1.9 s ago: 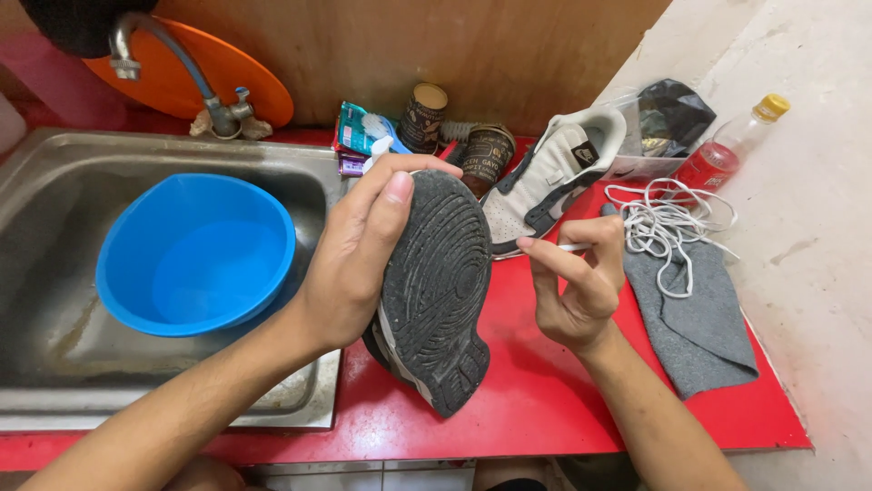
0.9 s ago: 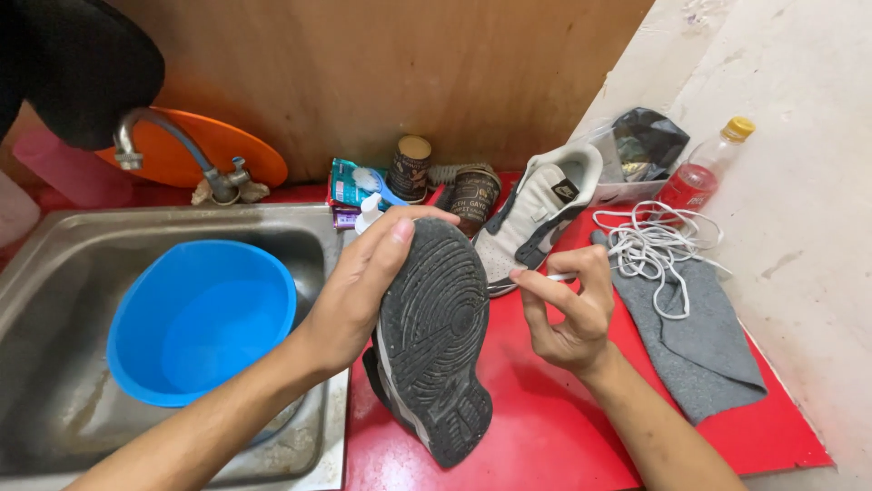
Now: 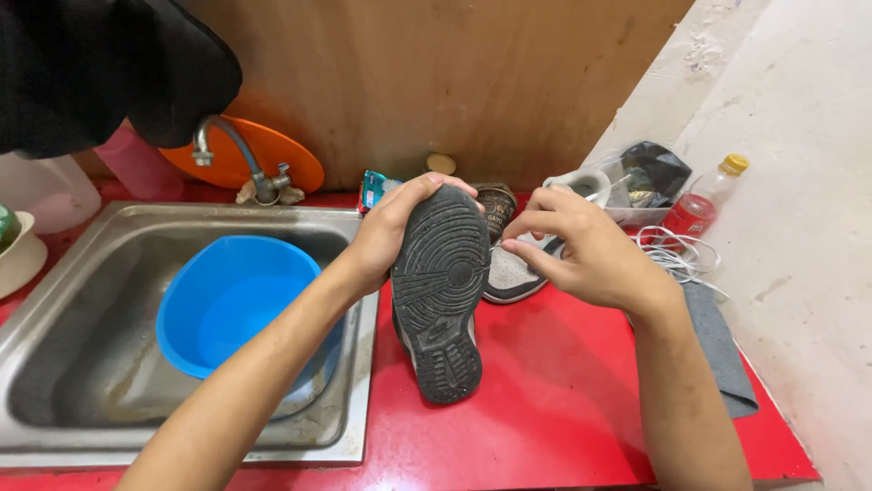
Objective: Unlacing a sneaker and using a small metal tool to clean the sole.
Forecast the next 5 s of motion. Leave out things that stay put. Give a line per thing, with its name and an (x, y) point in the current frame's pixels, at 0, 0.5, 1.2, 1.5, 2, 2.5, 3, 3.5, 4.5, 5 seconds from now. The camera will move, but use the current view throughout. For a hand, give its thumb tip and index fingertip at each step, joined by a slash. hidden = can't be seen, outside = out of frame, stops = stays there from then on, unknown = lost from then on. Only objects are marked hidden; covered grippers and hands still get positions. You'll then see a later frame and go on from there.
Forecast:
thin metal pick tool: (552, 239) (549, 233) (555, 221) (563, 217) (572, 218) (572, 217) (584, 215) (573, 216) (555, 232) (543, 243)
left hand: (440, 176)/(480, 188) (423, 176)/(466, 188) (427, 178)/(469, 191) (435, 182)/(473, 201) (457, 181)/(494, 204) (454, 181)/(494, 207) (456, 175)/(500, 202) (457, 180)/(497, 204) (454, 183)/(500, 204) (447, 180)/(490, 199)
right hand: (512, 245)/(505, 245) (497, 239)/(485, 239) (500, 235)/(489, 234) (502, 236)/(500, 233) (520, 236)/(514, 238) (513, 235)/(507, 236) (518, 218)/(504, 217) (508, 216)/(496, 216) (495, 235)/(483, 233) (487, 262)/(472, 264)

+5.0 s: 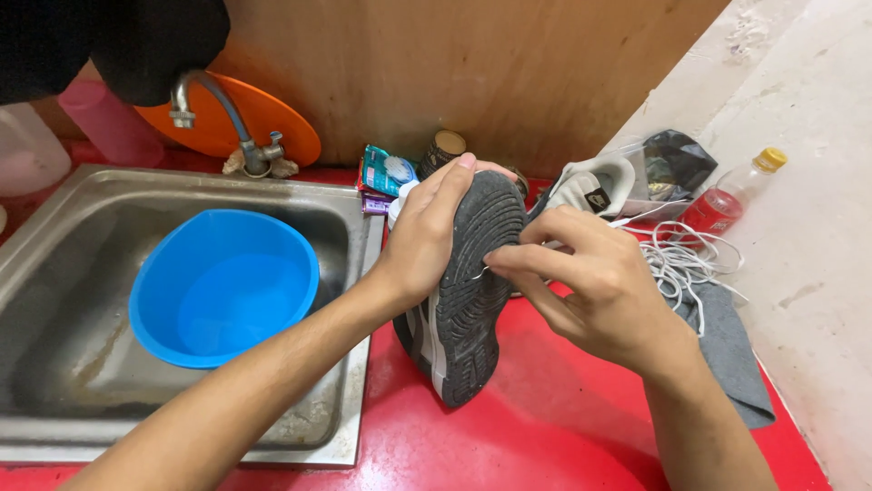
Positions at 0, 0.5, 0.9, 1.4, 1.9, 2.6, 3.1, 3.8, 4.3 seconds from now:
thin metal pick tool: (578, 239) (577, 242) (572, 247) (568, 258) (583, 259) (556, 266) (561, 265) (574, 262) (577, 255)
left hand: (467, 158)/(514, 183) (469, 156)/(518, 186) (465, 156)/(512, 182) (464, 155)/(512, 185) (464, 155)/(513, 185) (461, 155)/(511, 187) (456, 156)/(506, 181) (447, 157)/(498, 180) (445, 152)/(496, 182)
right hand: (509, 257)/(492, 259) (506, 262)/(492, 268) (495, 267)/(486, 267) (493, 274)/(491, 270) (518, 271)/(514, 273) (486, 285)/(477, 281) (494, 282)/(486, 277) (509, 273)/(506, 275) (520, 265)/(518, 272)

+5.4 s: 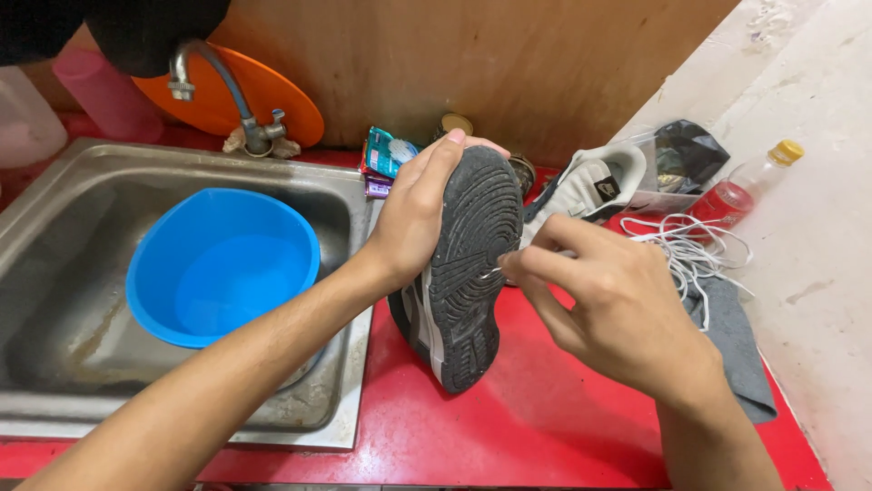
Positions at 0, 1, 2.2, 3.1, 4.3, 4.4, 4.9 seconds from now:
sneaker with dark gray sole: (462, 267) (461, 267) (461, 266) (452, 261) (410, 256) (408, 256) (419, 260)
thin metal pick tool: (578, 254) (541, 275) (562, 273) (581, 263) hidden hidden hidden
left hand: (456, 131)/(507, 161) (457, 132)/(508, 163) (451, 131)/(506, 162) (438, 127)/(492, 158) (369, 128)/(412, 144) (365, 129)/(406, 142) (385, 137)/(424, 148)
right hand: (519, 269)/(510, 270) (485, 291)/(474, 292) (500, 293)/(497, 298) (510, 286)/(518, 291) (509, 320)/(524, 335) (506, 320)/(525, 336) (533, 327)/(546, 341)

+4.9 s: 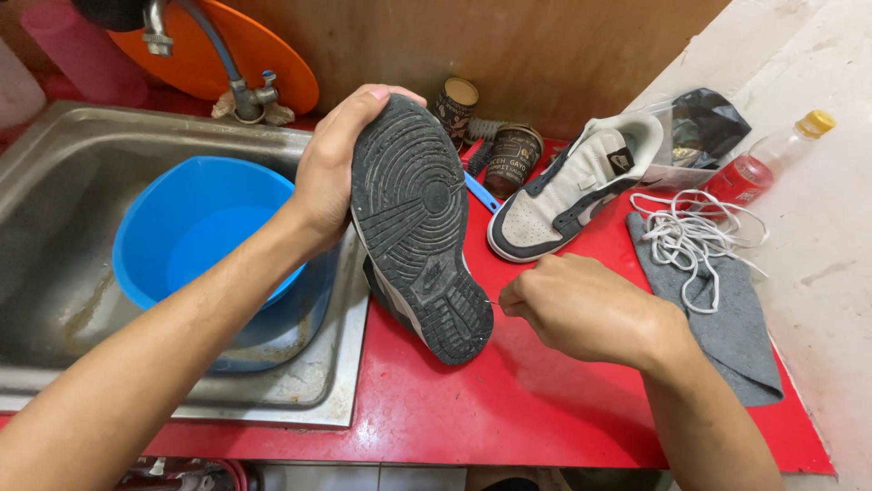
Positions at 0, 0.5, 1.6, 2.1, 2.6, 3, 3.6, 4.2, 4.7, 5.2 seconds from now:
sneaker with dark gray sole: (417, 232) (412, 234) (440, 229) (430, 228) (425, 230) (425, 232) (425, 231) (422, 229) (406, 228) (411, 230)
left hand: (379, 94)/(423, 109) (360, 96)/(407, 115) (405, 99)/(446, 113) (389, 97)/(431, 112) (376, 103)/(420, 117) (373, 105)/(418, 120) (376, 104)/(419, 117) (367, 104)/(412, 117) (339, 106)/(383, 119) (344, 108)/(388, 118)
right hand: (536, 305)/(550, 318) (511, 309)/(494, 296) (526, 310)/(506, 297) (524, 311)/(504, 295) (522, 315)/(503, 303) (526, 310)/(502, 297) (526, 307)/(506, 297) (525, 308)/(503, 294) (521, 309)/(505, 296) (520, 304)/(503, 288)

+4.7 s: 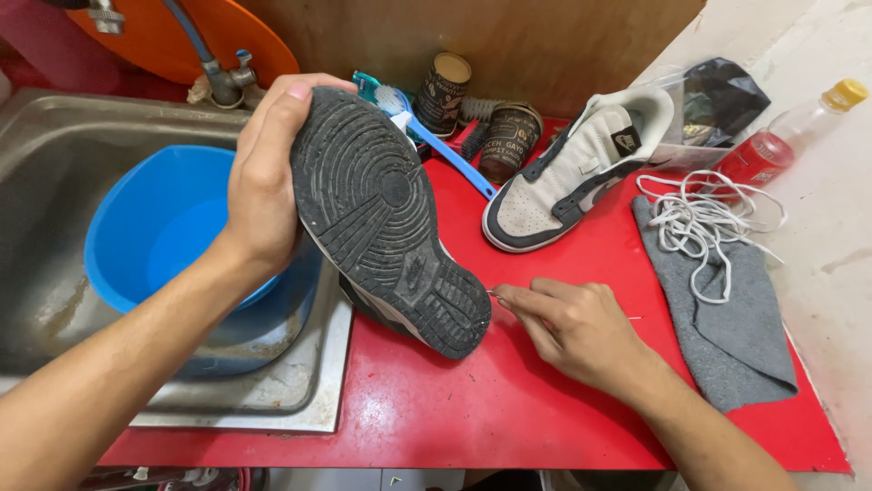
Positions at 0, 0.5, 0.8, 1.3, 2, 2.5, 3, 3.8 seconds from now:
sneaker with dark gray sole: (383, 225) (387, 228) (390, 228) (387, 226) (387, 229) (403, 233) (412, 240) (395, 231)
thin metal pick tool: (563, 306) (558, 305) (562, 304) (556, 304) (560, 301) (562, 288) (565, 293) (557, 300)
left hand: (298, 88)/(353, 102) (301, 90)/(357, 101) (306, 90)/(362, 101) (299, 87)/(357, 99) (303, 90)/(356, 101) (334, 94)/(379, 102) (360, 97)/(409, 108) (323, 90)/(375, 103)

